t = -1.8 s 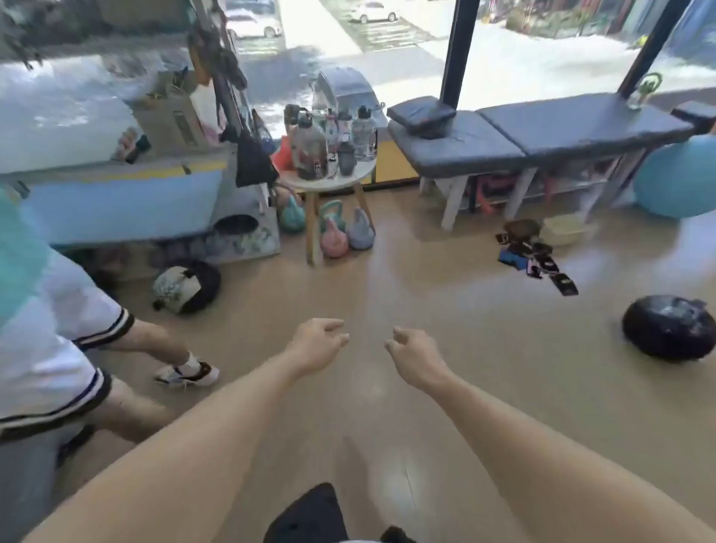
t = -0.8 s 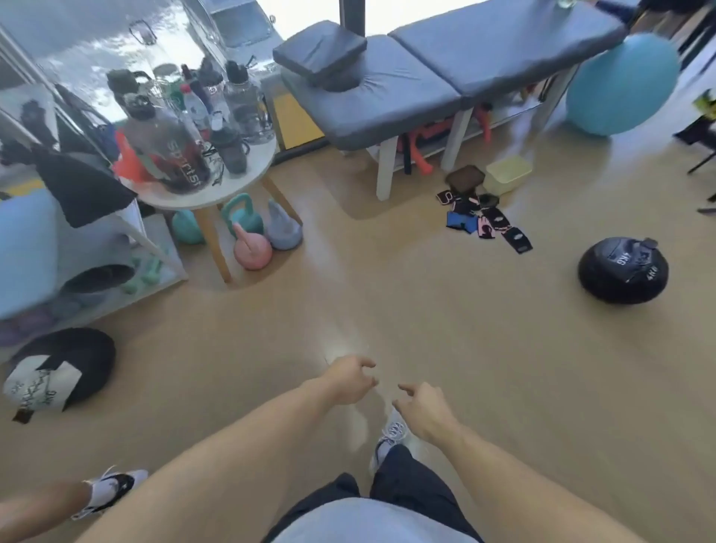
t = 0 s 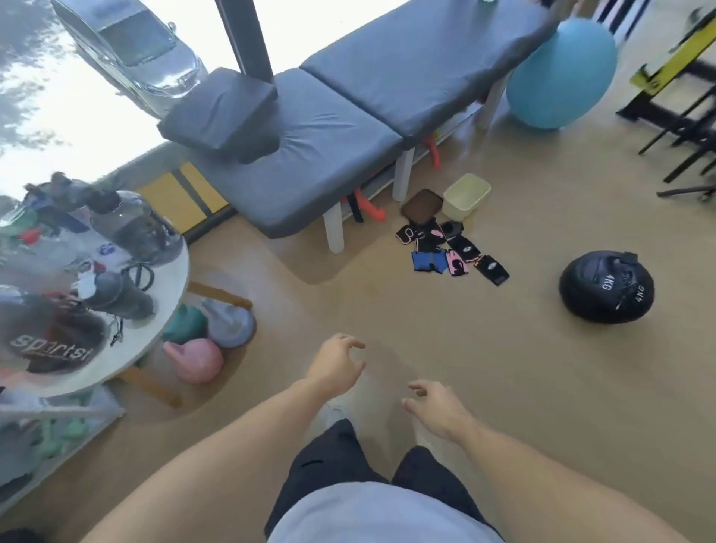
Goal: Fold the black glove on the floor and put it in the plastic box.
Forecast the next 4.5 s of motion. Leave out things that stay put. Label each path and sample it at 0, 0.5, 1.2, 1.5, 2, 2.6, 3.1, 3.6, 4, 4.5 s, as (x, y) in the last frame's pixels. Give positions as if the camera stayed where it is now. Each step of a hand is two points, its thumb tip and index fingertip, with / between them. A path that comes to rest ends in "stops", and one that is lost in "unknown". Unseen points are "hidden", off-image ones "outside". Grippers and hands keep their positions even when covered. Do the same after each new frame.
left hand: (364, 358)/(363, 346) (426, 249)/(423, 245) (551, 175)/(548, 176) (607, 168)/(602, 171) (686, 175)/(655, 180) (639, 124)/(612, 129) (608, 114)/(587, 127) (629, 90)/(608, 104) (602, 106)/(581, 120) (527, 205)/(513, 215)
right hand: (404, 402)/(411, 387) (441, 289)/(440, 287) (573, 200)/(574, 208) (635, 193)/(637, 205) outside/(713, 183) (665, 136)/(650, 132) (621, 116)/(598, 119) (628, 99)/(604, 108) (600, 107)/(577, 113) (524, 192)/(509, 195)

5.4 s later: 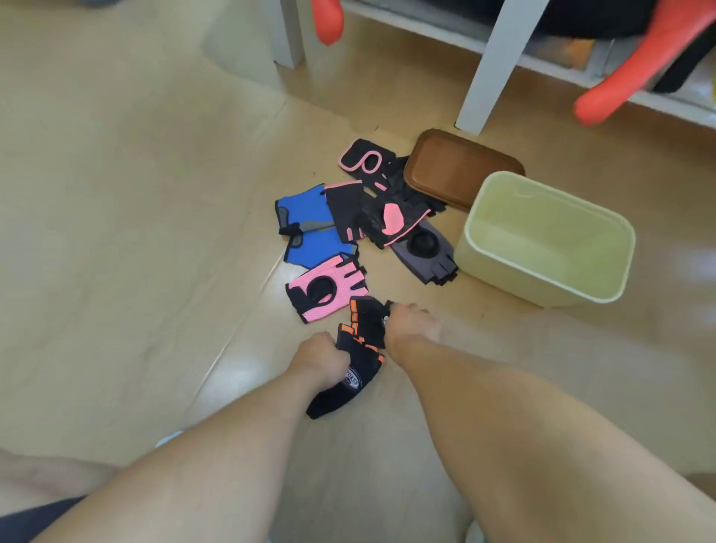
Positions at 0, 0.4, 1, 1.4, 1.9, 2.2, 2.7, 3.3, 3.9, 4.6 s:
black glove with orange fingertips: (348, 377) (348, 316) (363, 168) (374, 191) (354, 177) hidden hidden hidden hidden hidden
black glove with orange fingertips: (370, 319) (388, 268) (435, 145) (479, 150) (409, 197) (407, 223) (416, 242) (472, 202) (484, 266) (476, 295)
left hand: (337, 356)/(334, 357) (320, 296)/(336, 287) (373, 47)/(428, 136) (372, 159)/(377, 174) (369, 174)/(403, 183) (401, 201)/(415, 211) (400, 232)/(410, 233) (419, 223)/(406, 219) (435, 294)/(459, 237) (415, 311)/(452, 271)
right hand: (395, 323)/(397, 311) (386, 269)/(399, 269) (383, 124)/(387, 134) (429, 153)/(443, 139) (408, 204)/(395, 176) (403, 221)/(399, 194) (407, 246)/(409, 210) (471, 178)/(486, 185) (464, 268)/(465, 259) (462, 289)/(469, 262)

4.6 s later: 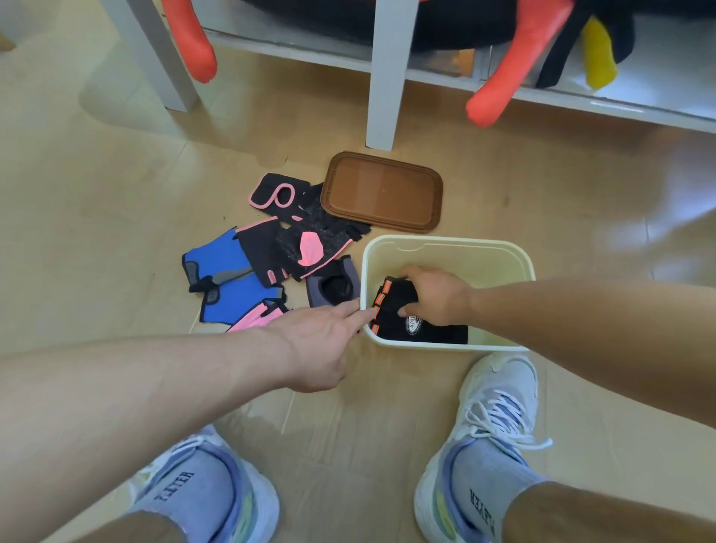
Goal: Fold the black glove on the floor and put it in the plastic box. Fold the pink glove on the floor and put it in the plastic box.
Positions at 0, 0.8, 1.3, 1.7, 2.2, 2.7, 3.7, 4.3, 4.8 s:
black glove with orange fingertips: (416, 317) (433, 301) (448, 289) stops
pink fingerless glove: (256, 318) (256, 318) (256, 318) (223, 350) (203, 340) (177, 325) (216, 291) (269, 318) (288, 340)
pink fingerless glove: (312, 246) (312, 246) (312, 246) (312, 246) (312, 246) (312, 246) (332, 297) (326, 342) (334, 327)
left hand: (345, 356)/(378, 300) (266, 346)/(303, 304) (226, 343)/(247, 315) (209, 359)/(222, 345) (224, 344)/(213, 344) (211, 326)/(207, 332) (233, 305)/(243, 276) (271, 301)/(272, 281) (314, 305)/(333, 309)
right hand: (401, 313)/(404, 282) (443, 302)/(428, 284) (340, 248)/(323, 247) (283, 320)/(265, 285) (261, 303)/(239, 300) (295, 294)/(289, 269) (343, 299)/(333, 298) (332, 345)/(322, 332) (346, 321)/(317, 289)

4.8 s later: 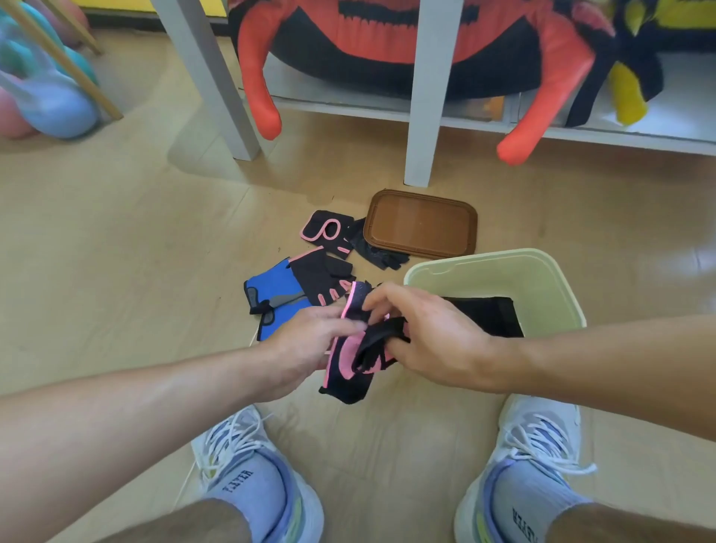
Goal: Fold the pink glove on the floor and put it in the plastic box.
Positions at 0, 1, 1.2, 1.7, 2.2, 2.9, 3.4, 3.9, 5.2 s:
pink fingerless glove: (347, 347) (331, 363) (339, 363) (333, 363) (335, 371) (338, 341) (343, 345) (346, 375) (386, 369)
pink fingerless glove: (378, 344) (371, 353) (390, 356) (388, 348) (388, 351) (397, 340) (381, 355) (372, 359) (387, 360)
left hand: (362, 324)/(378, 328) (361, 311)/(370, 312) (374, 337)/(376, 301) (362, 328)/(356, 305) (365, 340)/(362, 316) (335, 320)/(340, 309) (364, 313)/(373, 321) (371, 345)/(359, 328) (356, 317)/(358, 338)
right hand: (390, 338)/(365, 309) (368, 332)/(365, 320) (371, 316)/(384, 293) (380, 302)/(381, 307) (387, 293)/(392, 322) (401, 291)/(396, 300) (379, 314)/(383, 321) (381, 328)/(386, 329) (398, 357)/(399, 345)

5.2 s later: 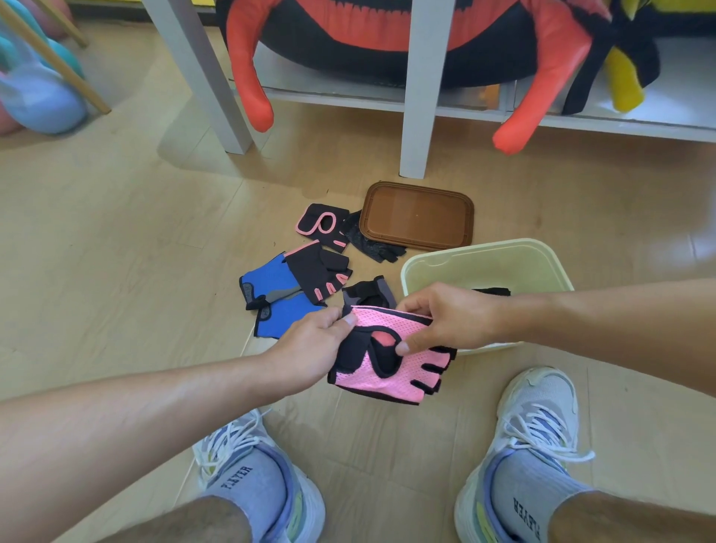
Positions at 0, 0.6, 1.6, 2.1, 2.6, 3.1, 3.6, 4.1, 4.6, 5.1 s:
pink fingerless glove: (385, 363) (468, 298) (443, 316) (453, 321) (473, 319) (462, 320) (460, 317) (466, 318) stops
pink fingerless glove: (386, 354) (467, 292) (442, 310) (452, 316) (474, 314) (462, 316) (459, 313) (466, 315) stops
left hand: (353, 311)/(356, 332) (389, 348)/(415, 298) (387, 363)/(420, 316) (385, 366)/(418, 318) (384, 366)/(418, 317) (380, 365)/(418, 318) (370, 370)/(405, 319) (318, 326)/(329, 279) (243, 306)/(261, 257) (309, 326)/(303, 295)
right hand: (396, 351)/(397, 338) (482, 274)/(473, 277) (438, 310)/(436, 278) (449, 325)/(447, 297) (474, 316)/(450, 308) (461, 303)/(454, 292) (484, 315)/(452, 316) (423, 275)/(402, 276) (348, 295)/(334, 290) (328, 273)/(326, 251)

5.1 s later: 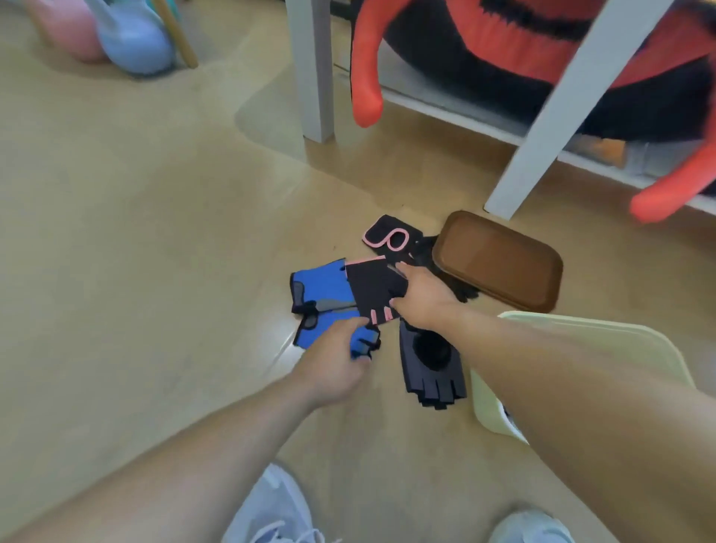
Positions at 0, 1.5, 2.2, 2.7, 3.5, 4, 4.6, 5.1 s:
black glove with pink trim: (376, 288) (352, 346) (350, 329) (376, 300) (393, 359) (399, 381) (410, 389) (397, 385)
black glove with pink trim: (394, 237) (394, 237) (388, 249) (383, 348) (397, 382) (403, 402) (413, 371) (435, 383)
left hand: (366, 354)/(364, 316) (334, 327)/(338, 329) (331, 319)/(334, 308) (361, 303)/(379, 311) (396, 360)/(393, 343) (397, 358)/(392, 352) (412, 358)/(419, 355) (401, 342)/(421, 338)
right hand: (395, 297)/(395, 271) (396, 309)/(398, 278) (400, 255)/(401, 249) (357, 375)/(364, 363) (421, 366)/(438, 355) (403, 395)/(425, 385) (428, 380)/(439, 369) (464, 348)/(466, 354)

